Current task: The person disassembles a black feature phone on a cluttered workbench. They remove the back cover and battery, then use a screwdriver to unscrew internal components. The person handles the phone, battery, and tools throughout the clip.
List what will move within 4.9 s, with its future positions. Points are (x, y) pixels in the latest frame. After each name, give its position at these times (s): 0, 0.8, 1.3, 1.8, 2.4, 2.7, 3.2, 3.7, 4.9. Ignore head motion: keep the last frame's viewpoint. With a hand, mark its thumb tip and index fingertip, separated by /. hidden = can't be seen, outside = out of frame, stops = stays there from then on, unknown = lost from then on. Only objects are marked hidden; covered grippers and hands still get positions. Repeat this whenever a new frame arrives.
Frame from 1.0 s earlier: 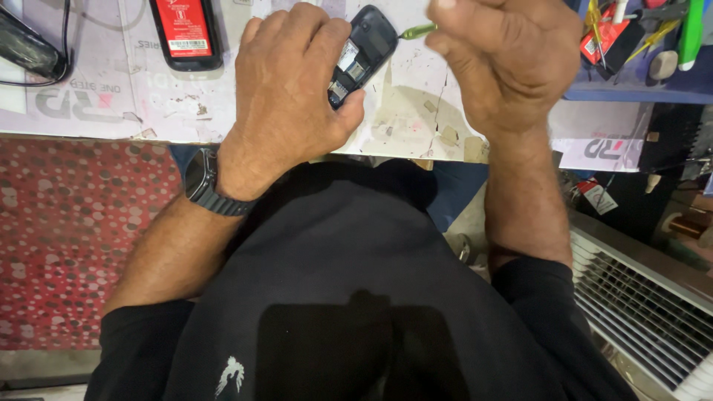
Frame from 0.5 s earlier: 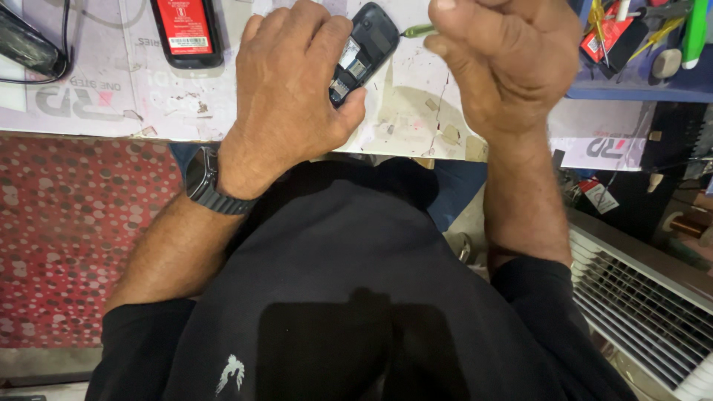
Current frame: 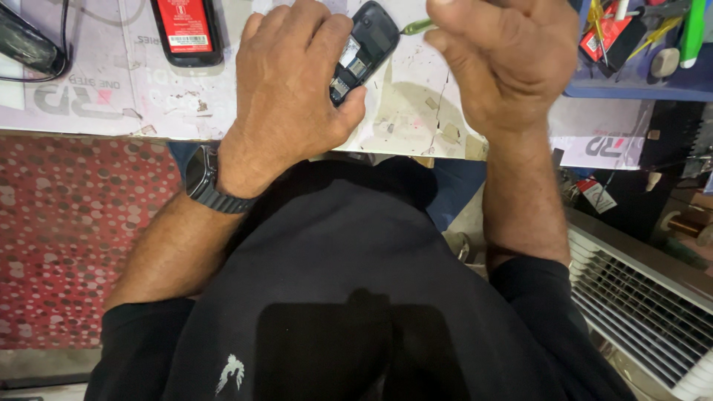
green screwdriver: (424, 25) (428, 18) (430, 20) (437, 14) (433, 12) (436, 15) (448, 12) outside outside
left hand: (354, 89)/(343, 31) (353, 89)/(344, 29) (354, 87)/(343, 28) (366, 95)/(349, 32) (365, 95)/(351, 35) (365, 94)/(353, 35) (365, 94)/(353, 35) (364, 96)/(355, 39) (368, 98)/(357, 41)
right hand: (425, 29)/(438, 1) (432, 29)/(444, 3) (430, 19)/outside (437, 17)/outside (434, 14)/outside (439, 16)/outside (487, 10)/outside outside outside

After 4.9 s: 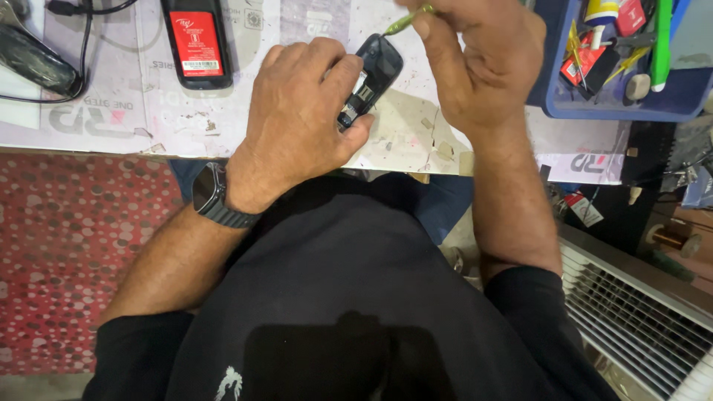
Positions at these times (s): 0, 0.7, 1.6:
green screwdriver: (408, 20) (393, 12) (390, 6)
left hand: (367, 118)/(357, 67) (362, 115)/(353, 61) (360, 111)/(352, 53)
right hand: (408, 16)/(422, 1) (398, 5)/outside outside

